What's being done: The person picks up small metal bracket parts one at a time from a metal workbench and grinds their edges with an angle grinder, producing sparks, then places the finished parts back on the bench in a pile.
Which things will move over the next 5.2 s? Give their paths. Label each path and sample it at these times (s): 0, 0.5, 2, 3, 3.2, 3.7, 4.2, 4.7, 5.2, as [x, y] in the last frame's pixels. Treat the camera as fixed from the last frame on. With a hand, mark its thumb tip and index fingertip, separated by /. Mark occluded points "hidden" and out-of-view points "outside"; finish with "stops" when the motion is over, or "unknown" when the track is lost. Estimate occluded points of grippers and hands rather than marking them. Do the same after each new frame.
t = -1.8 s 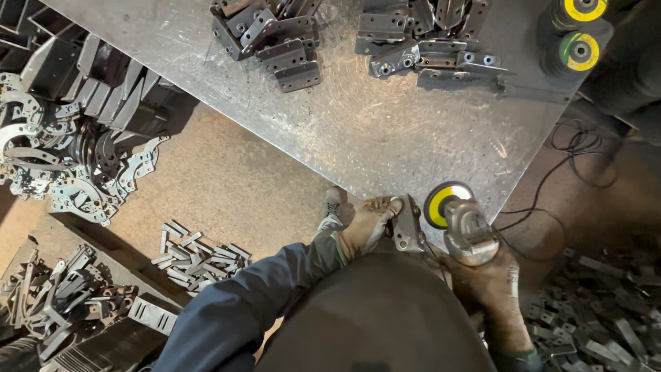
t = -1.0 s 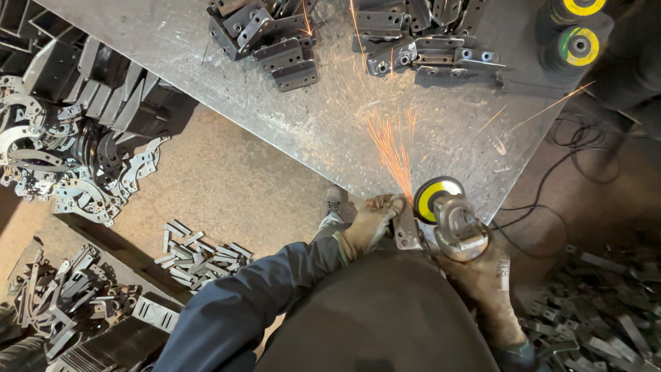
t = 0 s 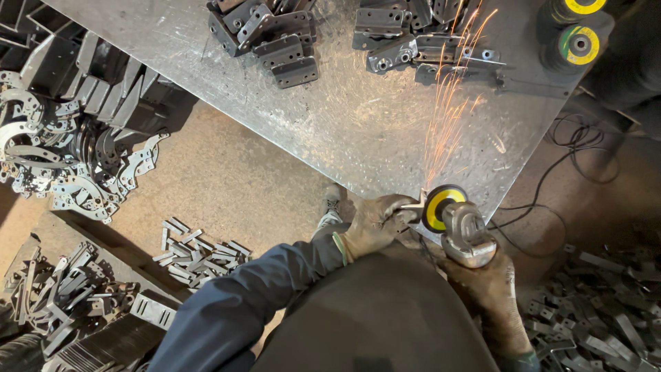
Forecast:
yellow angle grinder: [465, 231] [472, 239] [473, 233] [479, 234] [483, 237] [481, 234] [482, 222] [489, 216] [508, 223]
steel angle bracket with holes: [415, 210] [433, 228] [411, 217] [406, 211] [406, 212] [414, 210] [425, 197] [438, 190] [387, 169]
left hand: [409, 215]/[412, 205] [406, 247]/[428, 239] [402, 200]/[408, 193] [395, 194]/[402, 197] [394, 194]/[406, 198] [402, 195]/[409, 198] [412, 188]/[421, 185] [412, 199]/[434, 183] [374, 156]/[378, 152]
right hand: [443, 261]/[456, 240] [458, 268]/[462, 236] [447, 258]/[466, 233] [458, 263]/[479, 229] [460, 264]/[476, 232] [459, 261]/[469, 241] [461, 251]/[470, 238] [467, 238]/[479, 212] [480, 249]/[480, 240]

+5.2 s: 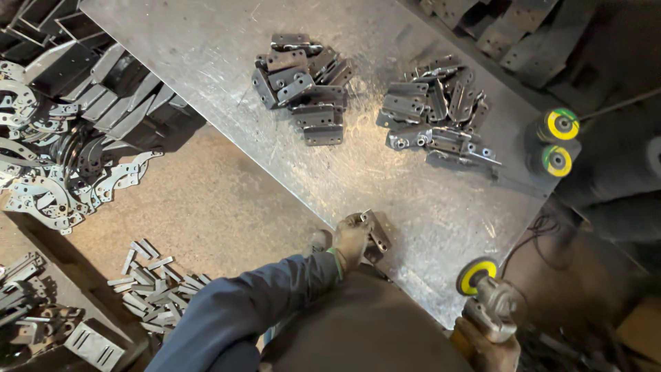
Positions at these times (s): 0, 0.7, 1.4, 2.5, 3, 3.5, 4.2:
yellow angle grinder: [491, 308] [492, 272] [493, 222] [550, 289] [550, 313] [536, 295] [488, 277]
steel angle bracket with holes: [376, 234] [445, 100] stops
steel angle bracket with holes: [323, 135] [323, 135] [323, 135] [323, 135] [323, 135] [323, 135] [327, 117]
left hand: [370, 221]/[374, 219] [422, 221]/[428, 217] [429, 277]/[443, 265] [470, 346]/[487, 307] outside/[491, 324] [472, 367]/[480, 313] [327, 130]/[324, 99]
right hand: [463, 331]/[464, 321] [475, 266]/[482, 257] [463, 236]/[480, 234] [526, 303]/[527, 292] [539, 331]/[539, 310] [523, 319]/[529, 294] [484, 282]/[507, 262]

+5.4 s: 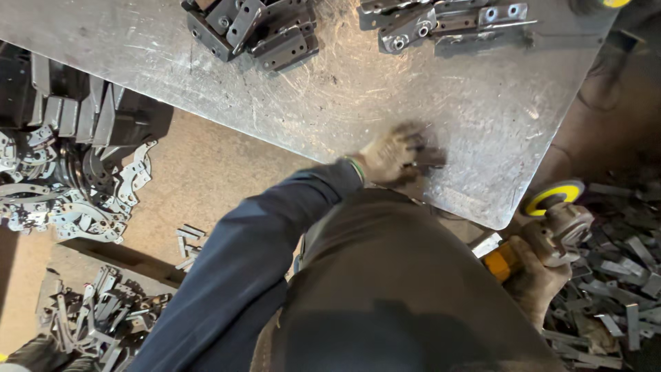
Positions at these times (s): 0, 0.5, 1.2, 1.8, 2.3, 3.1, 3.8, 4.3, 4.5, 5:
yellow angle grinder: [550, 234] [508, 207] [476, 186] [489, 183] [476, 183] [484, 188] [528, 247] [496, 217] [493, 214] [480, 193]
steel angle bracket with holes: [423, 158] [431, 173] [422, 180] [429, 178] [423, 180] [427, 178] [425, 190] [425, 196] [432, 183] [426, 186]
left hand: [414, 172]/[429, 152] [412, 193]/[424, 173] [409, 199]/[416, 178] [407, 194]/[421, 177] [408, 195]/[420, 179] [407, 198]/[417, 177] [418, 177]/[430, 163] [418, 196]/[415, 182] [416, 192]/[416, 175] [415, 195]/[420, 172]
right hand: [517, 241]/[547, 206] [478, 224]/[504, 204] [459, 215]/[494, 189] [466, 212]/[510, 186] [456, 215]/[497, 187] [460, 215]/[499, 193] [500, 261]/[518, 245] [470, 234]/[498, 217] [467, 231]/[494, 213] [458, 214]/[484, 196]

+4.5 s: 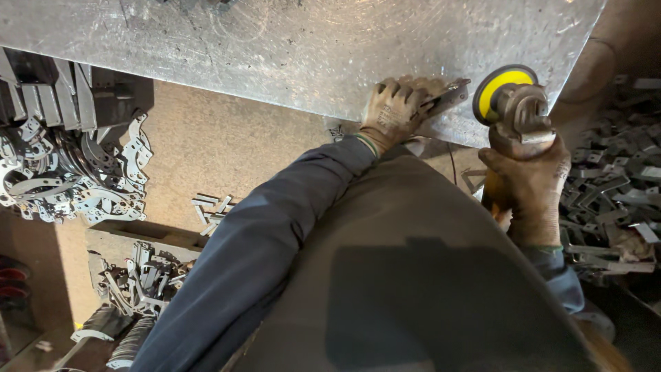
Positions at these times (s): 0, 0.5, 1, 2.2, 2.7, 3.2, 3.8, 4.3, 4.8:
yellow angle grinder: [517, 124] [501, 100] [496, 91] [494, 90] [493, 87] stops
steel angle bracket with holes: [444, 98] [437, 103] [435, 104] [431, 106] [432, 106] [435, 105] [438, 101] [434, 101] [433, 103]
left hand: [424, 113]/[421, 92] [422, 116]/[426, 88] [426, 118]/[427, 90] [420, 115]/[426, 92] [411, 115]/[421, 94] [415, 115]/[424, 94] [418, 116]/[423, 92] [418, 115]/[423, 92] [408, 117]/[422, 95]
right hand: [486, 150]/[519, 122] [474, 131]/[506, 103] [469, 127]/[512, 90] [468, 127]/[511, 89] [467, 125]/[513, 83] [468, 123]/[511, 80] [471, 127]/[522, 81] [466, 124]/[506, 85] [466, 124]/[509, 82]

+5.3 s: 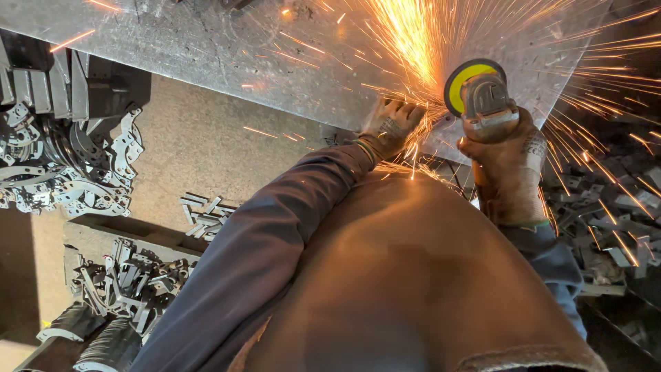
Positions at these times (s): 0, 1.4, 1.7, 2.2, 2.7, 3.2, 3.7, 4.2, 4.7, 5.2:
yellow angle grinder: [485, 107] [490, 108] [489, 108] [482, 105] [486, 104] [486, 103] [481, 104] [482, 102] [480, 102] [501, 101]
left hand: [410, 131]/[420, 113] [412, 128]/[419, 106] [418, 130]/[418, 109] [413, 130]/[421, 109] [411, 128]/[420, 106] [416, 128]/[418, 109] [410, 134]/[417, 110] [408, 128]/[418, 106] [406, 129]/[418, 108] [424, 124]/[419, 104]

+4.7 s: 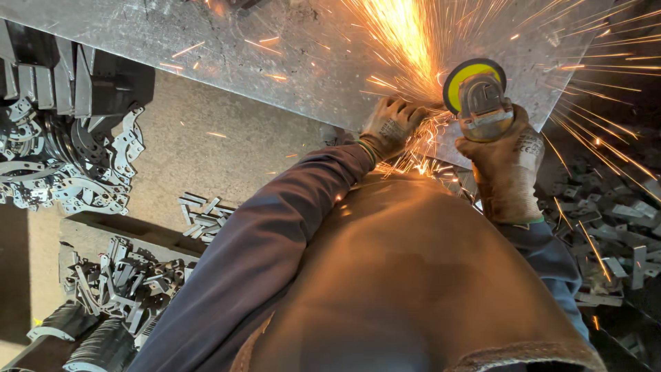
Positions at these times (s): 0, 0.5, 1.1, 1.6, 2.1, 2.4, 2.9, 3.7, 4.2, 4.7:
yellow angle grinder: [482, 106] [502, 106] [485, 110] [478, 108] [479, 106] [476, 105] [490, 94] [548, 154] [542, 151] [506, 132]
steel angle bracket with holes: [431, 118] [438, 117] [431, 119] [428, 122] [429, 120] [428, 119] [438, 116] [430, 106] [425, 100] [428, 98]
left hand: [409, 132]/[421, 112] [426, 128]/[421, 108] [413, 130]/[421, 110] [407, 128]/[417, 113] [411, 130]/[419, 111] [413, 128]/[421, 110] [419, 123]/[422, 105] [414, 122]/[418, 95] [419, 137]/[404, 74] [433, 137]/[420, 65]
right hand: [457, 141]/[496, 106] [472, 139]/[511, 113] [460, 143]/[494, 111] [454, 138]/[488, 101] [456, 135]/[499, 98] [454, 137]/[498, 98] [463, 128]/[501, 91] [511, 172]/[537, 151] [509, 174]/[531, 150] [484, 162]/[501, 137]

